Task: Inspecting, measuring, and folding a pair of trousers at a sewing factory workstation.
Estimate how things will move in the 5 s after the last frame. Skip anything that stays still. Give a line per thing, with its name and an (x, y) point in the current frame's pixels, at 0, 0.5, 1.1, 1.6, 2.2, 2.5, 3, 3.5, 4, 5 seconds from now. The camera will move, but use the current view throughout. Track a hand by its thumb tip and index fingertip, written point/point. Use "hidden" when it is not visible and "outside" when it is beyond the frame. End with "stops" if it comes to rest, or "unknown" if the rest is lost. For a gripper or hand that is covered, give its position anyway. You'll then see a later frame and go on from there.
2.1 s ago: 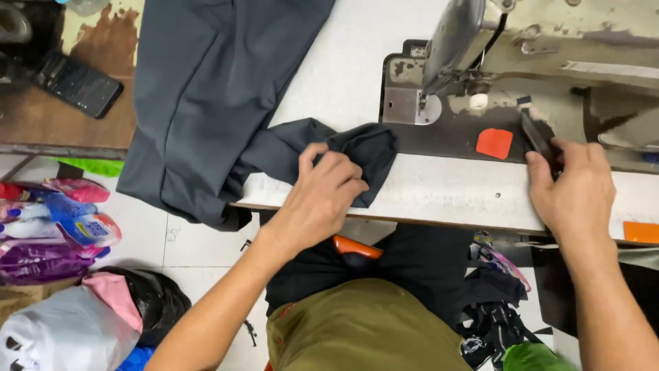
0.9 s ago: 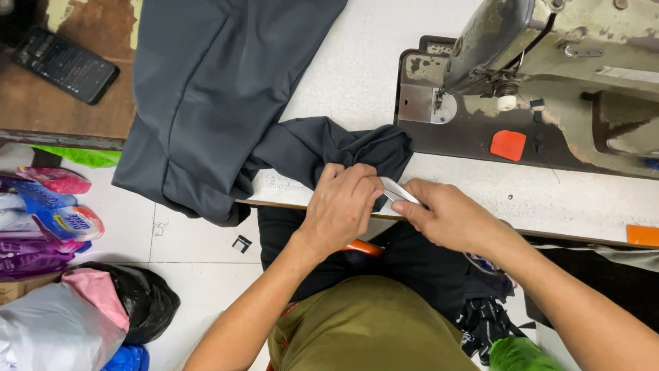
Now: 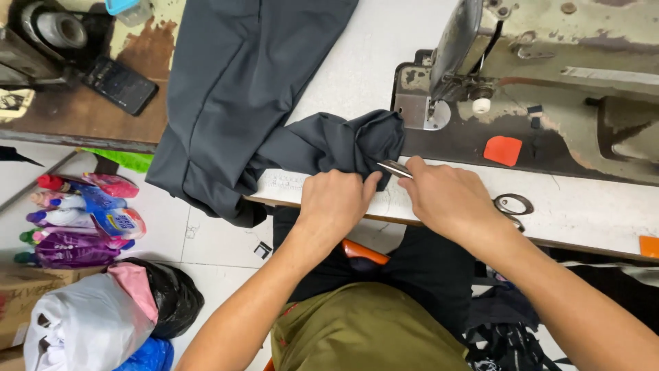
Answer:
dark gray trousers: (247, 103) (245, 103) (240, 123) (241, 120) (238, 117) (238, 118) (253, 100) (229, 81) (208, 93) (289, 159)
metal tailor's scissors: (417, 177) (424, 200) (442, 230) (422, 212) (419, 217) (418, 206) (536, 189) (538, 175) (562, 163) (562, 163)
left hand: (376, 181)/(350, 200) (375, 194)/(366, 201) (375, 222)/(384, 216) (393, 190)/(394, 189) (386, 190)/(382, 199) (378, 194)/(376, 207) (287, 252)/(267, 259) (227, 314)/(212, 319) (298, 31)/(270, 25) (333, 131)/(330, 141)
right hand: (408, 181)/(413, 175) (397, 211)/(402, 202) (435, 232)/(448, 259) (418, 213)/(405, 217) (404, 218)/(411, 226) (409, 207)/(414, 208) (505, 170)/(507, 155) (516, 168)/(521, 152) (493, 247)/(473, 248) (481, 261)/(472, 250)

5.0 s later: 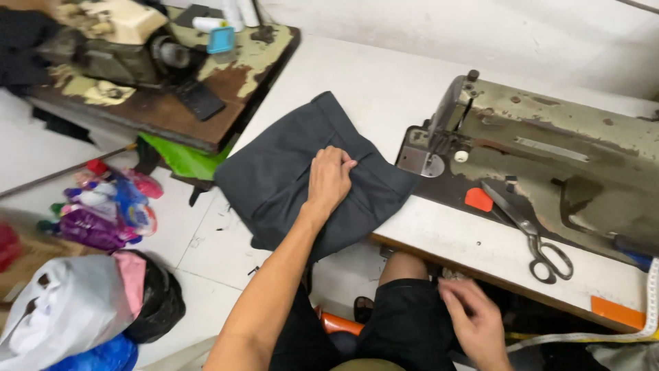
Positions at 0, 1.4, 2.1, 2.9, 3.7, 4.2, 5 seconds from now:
dark gray trousers: (309, 180) (213, 173) (245, 119) (205, 211) (320, 227) (281, 155) (301, 205)
left hand: (350, 161)/(345, 168) outside outside outside (196, 260)/(237, 241) (67, 85)/(87, 82) (326, 47)/(310, 10)
right hand: (451, 291)/(446, 281) (309, 243)/(310, 222) outside outside (347, 123)/(348, 127) (382, 33)/(383, 24) (346, 150)/(311, 137)

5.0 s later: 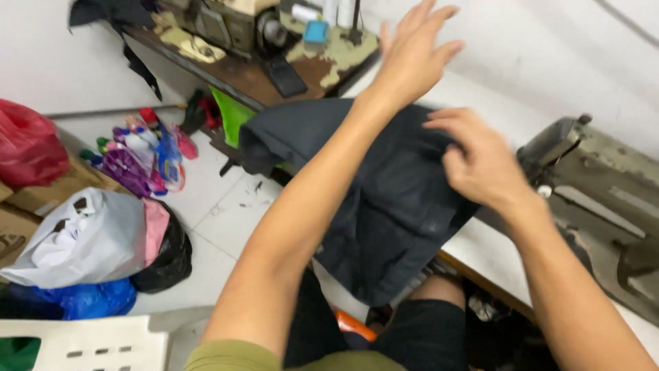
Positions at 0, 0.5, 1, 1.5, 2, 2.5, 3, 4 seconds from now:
dark gray trousers: (381, 196) (362, 206) (350, 199) (279, 218) (310, 220) (341, 202) (280, 227) (229, 192)
left hand: (455, 58)/(451, 22) (383, 280)/(354, 267) (333, 241)/(329, 234) (165, 187)/(161, 160) (326, 277)/(298, 241) (312, 278)/(309, 239) (259, 125)/(269, 81) (150, 268)/(178, 265)
right hand: (459, 153)/(429, 133) (426, 183)/(402, 172) (405, 264)/(397, 242) (316, 163)/(309, 132) (320, 141)/(287, 131) (373, 121)/(342, 104) (293, 137)/(260, 85) (324, 193)/(294, 186)

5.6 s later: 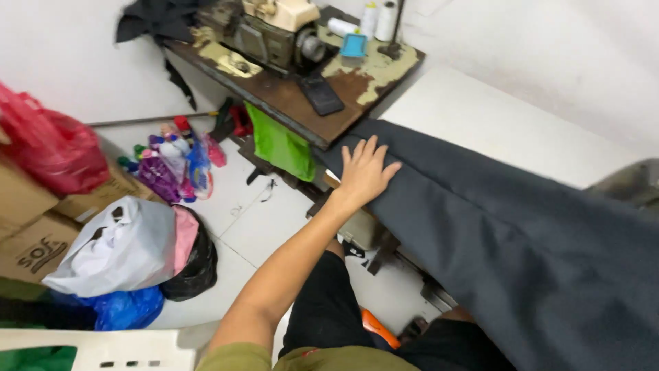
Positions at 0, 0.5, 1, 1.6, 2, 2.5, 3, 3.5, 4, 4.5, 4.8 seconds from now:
dark gray trousers: (515, 242) (497, 275) (477, 265) (457, 183) (440, 195) (457, 195) (510, 83) (437, 148) (449, 173) (454, 170) (457, 162)
left hand: (400, 166)/(387, 149) (406, 153)/(393, 130) (397, 85)/(387, 77) (437, 258)/(445, 238) (432, 103)/(422, 91) (458, 197)/(464, 199) (409, 224)/(415, 205) (387, 131)/(388, 110) (432, 150)/(431, 130) (372, 181)/(367, 163) (412, 160)/(409, 157)

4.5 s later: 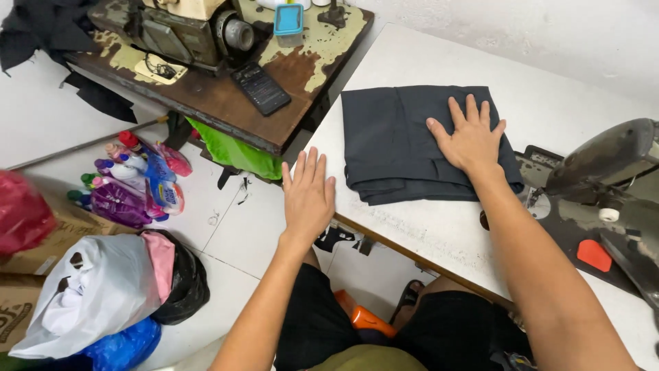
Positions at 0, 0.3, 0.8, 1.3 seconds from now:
dark gray trousers: (422, 144) (421, 141) (437, 145) (432, 147)
metal tailor's scissors: (633, 268) (633, 268) (638, 277) (608, 270)
left hand: (333, 178)/(324, 158) (371, 148)/(368, 144) (393, 166)/(391, 172) (390, 169)/(392, 179)
right hand: (429, 121)/(451, 103) (428, 147)/(437, 119) (604, 259)/(639, 245) (567, 245)/(569, 235)

